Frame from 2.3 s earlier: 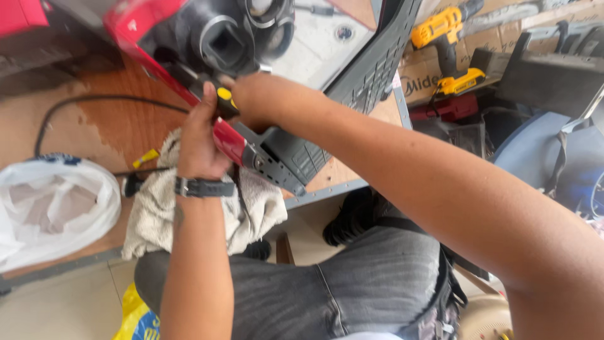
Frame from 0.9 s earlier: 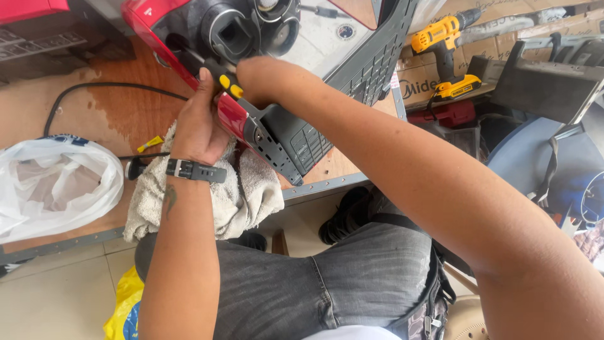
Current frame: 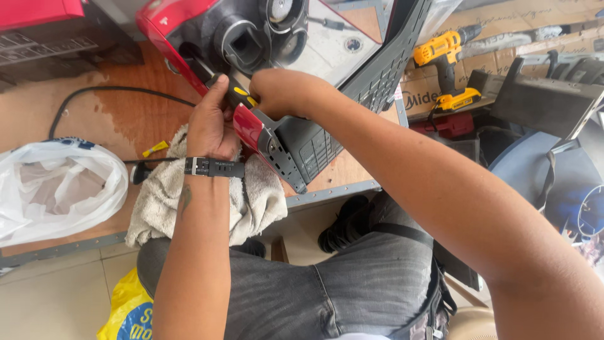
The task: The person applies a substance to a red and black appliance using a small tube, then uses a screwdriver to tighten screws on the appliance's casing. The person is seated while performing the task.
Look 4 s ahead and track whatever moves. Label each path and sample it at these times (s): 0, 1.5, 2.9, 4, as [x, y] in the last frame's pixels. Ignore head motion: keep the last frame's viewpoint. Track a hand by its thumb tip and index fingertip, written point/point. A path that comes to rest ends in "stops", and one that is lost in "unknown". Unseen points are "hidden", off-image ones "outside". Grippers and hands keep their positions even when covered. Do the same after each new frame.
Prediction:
left hand: [221, 77]/[225, 83] [228, 68]/[229, 71] [218, 84]/[239, 91] [217, 84]/[242, 88]
right hand: [256, 118]/[267, 113] [257, 108]/[264, 100] [261, 99]/[254, 83] [241, 111]/[256, 92]

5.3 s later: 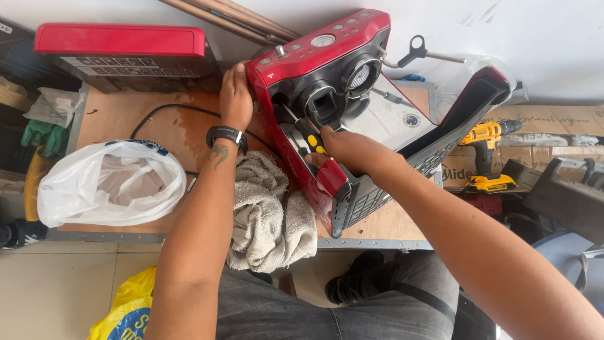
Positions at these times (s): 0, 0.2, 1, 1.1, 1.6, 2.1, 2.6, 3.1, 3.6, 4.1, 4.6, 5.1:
black and yellow screwdriver: [306, 132] [308, 132] [304, 136] [307, 134] [308, 135] [304, 139] [310, 137] [311, 134] [312, 132] [370, 143] [442, 242] [384, 282]
left hand: [238, 64]/[250, 64] [241, 64]/[251, 65] [286, 114]/[253, 73] [288, 114]/[255, 77] [283, 122]/[285, 136] [300, 143]/[310, 151] [302, 141]/[315, 147] [303, 130]/[315, 135] [308, 125]/[308, 139] [270, 168]/[275, 152] [257, 203]/[254, 192] [325, 266]/[332, 270]
right hand: [307, 157]/[329, 144] [310, 158]/[333, 144] [314, 163]/[324, 144] [312, 169]/[324, 143] [317, 158]/[329, 141] [315, 168]/[334, 145] [319, 157]/[330, 138] [323, 152]/[334, 156] [319, 149]/[332, 158] [388, 165]/[396, 141] [449, 278]/[449, 252] [402, 306]/[388, 286]

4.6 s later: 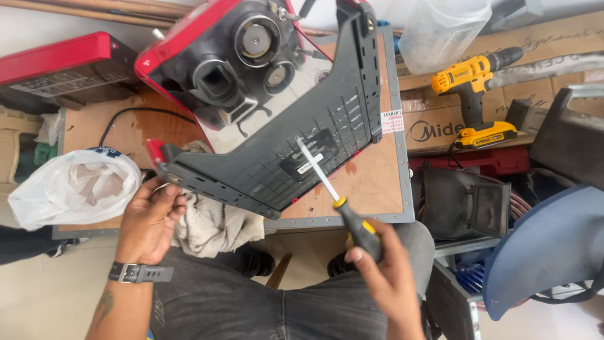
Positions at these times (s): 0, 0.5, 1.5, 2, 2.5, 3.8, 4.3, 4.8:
black and yellow screwdriver: [347, 213] [320, 257] [290, 285] [284, 288] [303, 297] [395, 63] [378, 64] [374, 60]
left hand: [170, 191]/[170, 181] [259, 245]/[271, 248] [216, 239]/[228, 236] [201, 240]/[213, 238] [224, 248]/[232, 245] [320, 40]/[323, 46] [304, 25]/[305, 35] [302, 21]/[304, 30]
right hand: [350, 251]/[358, 223] [333, 281]/[328, 261] [305, 304]/[305, 276] [307, 312]/[303, 279] [328, 301]/[333, 284] [421, 71]/[416, 47] [399, 77]/[392, 55] [396, 75]/[389, 51]

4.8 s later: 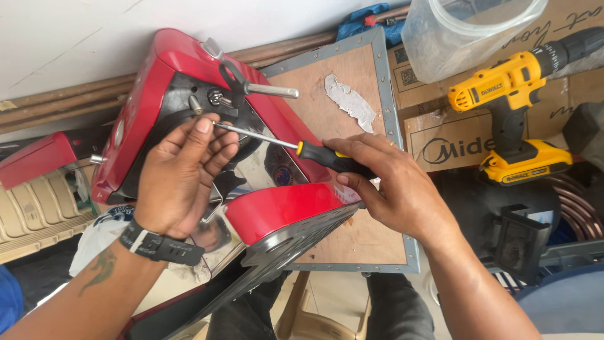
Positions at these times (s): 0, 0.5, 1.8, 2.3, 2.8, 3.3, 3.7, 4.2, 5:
black and yellow screwdriver: [313, 153] [310, 150] [284, 150] [291, 151] [293, 145] [299, 141] [295, 137] [291, 135] [278, 127]
left hand: [204, 125]/[216, 122] [209, 105]/[224, 105] [185, 85]/[199, 84] [170, 76]/[182, 83] [163, 81]/[189, 81] [190, 85]/[202, 80] [197, 88]/[210, 81] [200, 82]/[211, 84] [212, 79]/[225, 82]
right hand: [340, 181]/[330, 142] [333, 182]/[326, 134] [305, 190]/[302, 140] [316, 192]/[312, 145] [324, 187]/[317, 136] [324, 179]/[321, 133] [320, 171]/[315, 131] [309, 166]/[309, 129] [296, 148]/[305, 140]

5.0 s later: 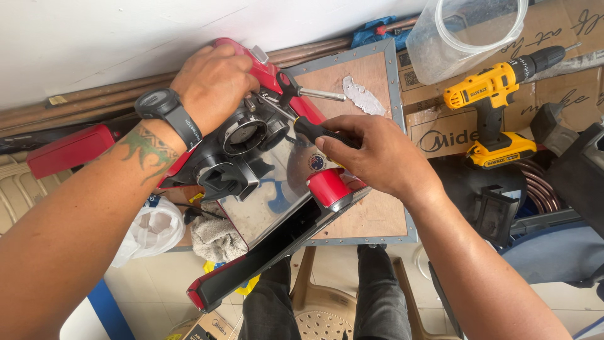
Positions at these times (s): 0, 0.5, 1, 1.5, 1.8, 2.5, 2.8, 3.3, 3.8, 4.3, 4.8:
black and yellow screwdriver: [306, 127] [306, 124] [306, 116] [299, 114] [299, 116] [311, 146] [307, 142] [305, 142] [296, 140] [305, 143] [296, 139]
left hand: [246, 90]/[255, 91] [244, 92]/[256, 91] [243, 84]/[256, 68] [232, 77]/[245, 60] [224, 76]/[238, 53] [302, 145]/[317, 149] [302, 141]/[319, 140] [294, 134]/[319, 135] [283, 136]/[309, 129] [296, 140]/[310, 125] [281, 133]/[301, 119]
right hand: [322, 143]/[324, 135] [322, 136]/[325, 131] [323, 128]/[325, 122] [313, 130]/[328, 120] [310, 135]/[328, 120] [344, 175]/[338, 149] [345, 164]/[346, 147] [346, 169]/[343, 146] [341, 172]/[345, 156] [335, 166]/[336, 150] [332, 171]/[328, 143]

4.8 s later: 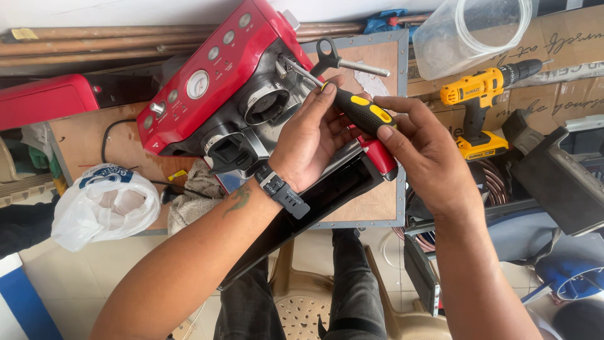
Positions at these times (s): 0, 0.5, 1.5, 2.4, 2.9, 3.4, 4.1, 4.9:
black and yellow screwdriver: [343, 98] [325, 97] [317, 100] [332, 86] [338, 88] [345, 82] stops
left hand: [326, 90]/[342, 81] [309, 89]/[330, 79] [317, 85]/[319, 87] [336, 77]/[348, 83] [357, 58]/[359, 70] [356, 59]/[369, 73] [356, 52]/[364, 71] [347, 62]/[353, 75]
right hand: [384, 131]/[377, 105] [347, 138]/[356, 110] [334, 141]/[340, 107] [346, 124]/[352, 97] [341, 129]/[352, 87] [350, 106]/[355, 92] [349, 114]/[365, 92] [351, 92]/[354, 88]

